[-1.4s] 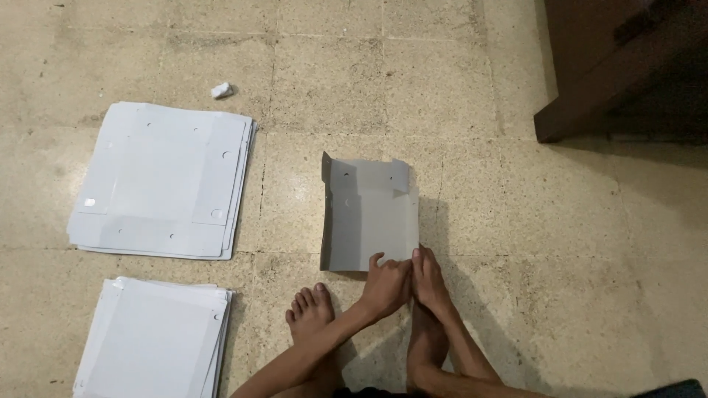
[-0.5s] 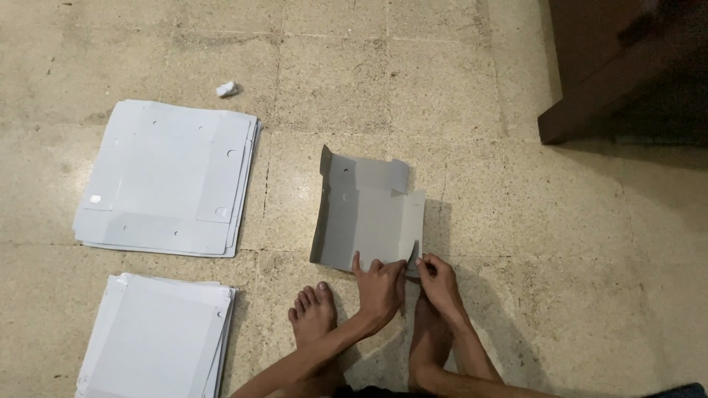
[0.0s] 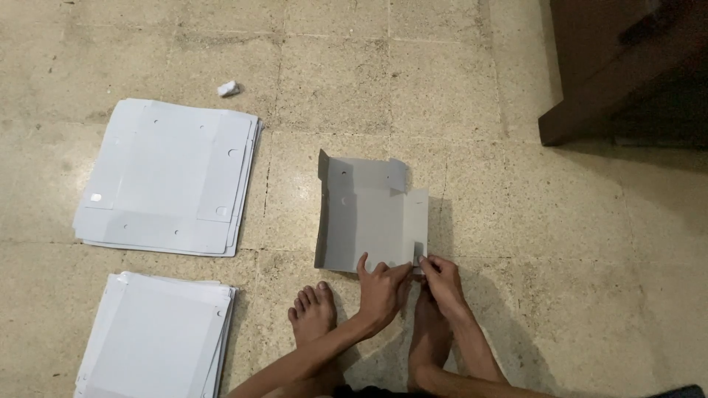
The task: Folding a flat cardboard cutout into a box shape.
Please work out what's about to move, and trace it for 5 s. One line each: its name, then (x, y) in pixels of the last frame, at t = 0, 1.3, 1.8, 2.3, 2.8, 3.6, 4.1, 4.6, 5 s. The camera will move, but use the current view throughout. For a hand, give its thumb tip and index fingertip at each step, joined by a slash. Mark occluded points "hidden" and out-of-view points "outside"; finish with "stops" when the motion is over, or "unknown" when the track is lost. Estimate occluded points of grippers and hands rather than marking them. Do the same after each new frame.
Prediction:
grey cardboard box cutout: (372, 219) (375, 227) (373, 231) (374, 233) (373, 232) (373, 235) (373, 234) (377, 231) (377, 229)
left hand: (408, 280)/(411, 269) (342, 245)/(322, 231) (325, 266)/(320, 274) (327, 267)/(323, 275) (332, 275)/(321, 283) (325, 273)/(320, 283) (326, 275)/(318, 284) (337, 262)/(320, 276) (343, 201)/(329, 179)
right hand: (422, 261)/(416, 264) (417, 266)/(426, 282) (415, 276)/(426, 278) (416, 274)/(427, 277) (416, 275)/(426, 275) (416, 274)/(429, 276) (420, 273)/(428, 285) (405, 257)/(427, 274) (390, 197)/(414, 172)

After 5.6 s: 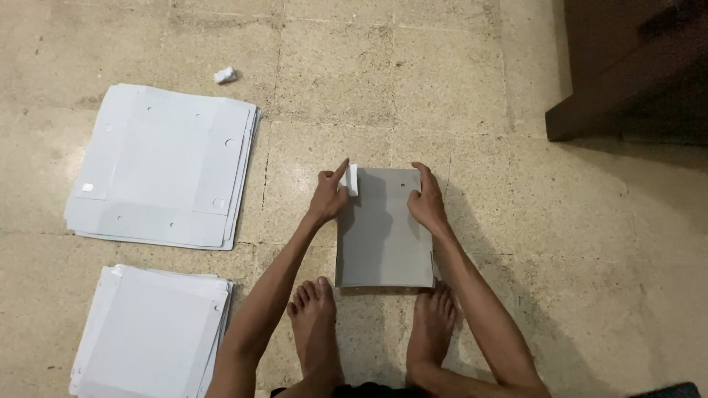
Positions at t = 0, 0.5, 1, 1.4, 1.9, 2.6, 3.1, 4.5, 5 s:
left hand: (343, 190)/(347, 163) (349, 204)/(351, 193) (341, 214)/(345, 187) (343, 215)/(352, 194) (344, 214)/(348, 196) (339, 210)/(328, 193) (343, 220)/(338, 196) (339, 223)/(337, 197) (337, 227)/(336, 200)
right hand: (417, 193)/(413, 162) (423, 196)/(425, 189) (422, 218)/(420, 187) (424, 224)/(412, 196) (420, 225)/(412, 198) (425, 221)/(426, 194) (423, 224)/(431, 208) stops

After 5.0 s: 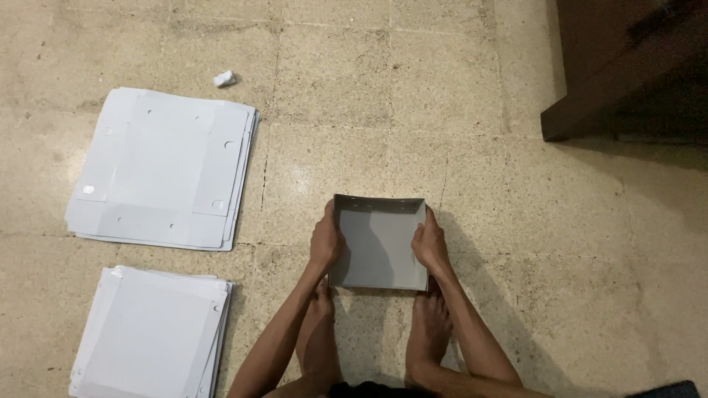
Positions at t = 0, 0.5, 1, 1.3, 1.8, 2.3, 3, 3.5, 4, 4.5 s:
right hand: (421, 227)/(426, 206) (421, 227)/(424, 205) (420, 219)/(422, 207) (421, 222)/(423, 207) (421, 225)/(425, 205) (422, 225)/(424, 206) (419, 227)/(425, 206) (421, 219)/(422, 212) (424, 224)/(431, 191) (424, 223)/(425, 193)

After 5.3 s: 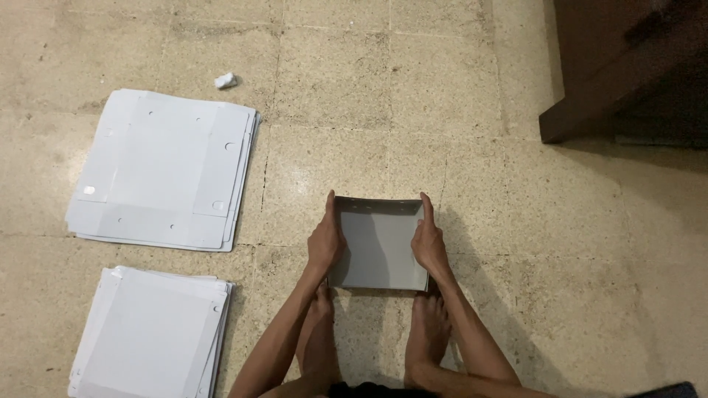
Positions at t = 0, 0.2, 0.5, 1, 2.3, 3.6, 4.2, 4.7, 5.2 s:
grey cardboard box cutout: (378, 244) (380, 244) (379, 244) (379, 246) (378, 247) (379, 248) (378, 245) (372, 221) (379, 210)
left hand: (335, 229)/(330, 194) (336, 229)/(330, 195) (349, 223)/(344, 190) (409, 225)/(415, 214) (410, 215)/(414, 215) (418, 221)/(420, 211) (425, 230)/(426, 213) (415, 250)/(416, 249) (377, 257)/(375, 261)
right hand: (422, 226)/(424, 195) (422, 227)/(424, 195) (421, 227)/(425, 194) (417, 236)/(426, 204) (428, 213)/(422, 219) (424, 216)/(417, 224) (424, 211)/(424, 216) (427, 222)/(423, 239) (429, 215)/(450, 196)

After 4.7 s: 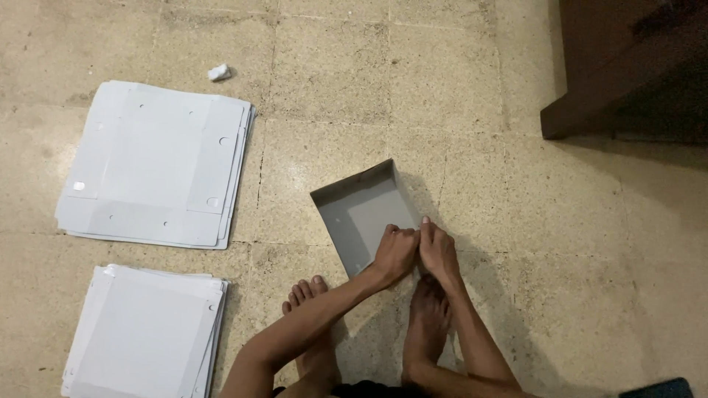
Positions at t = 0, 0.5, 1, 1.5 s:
left hand: (412, 248)/(413, 247) (374, 255)/(372, 259) (335, 249)/(312, 231) (316, 263)/(307, 267)
right hand: (425, 219)/(420, 237) (428, 212)/(449, 194) (424, 230)/(424, 228) (406, 254)/(410, 267)

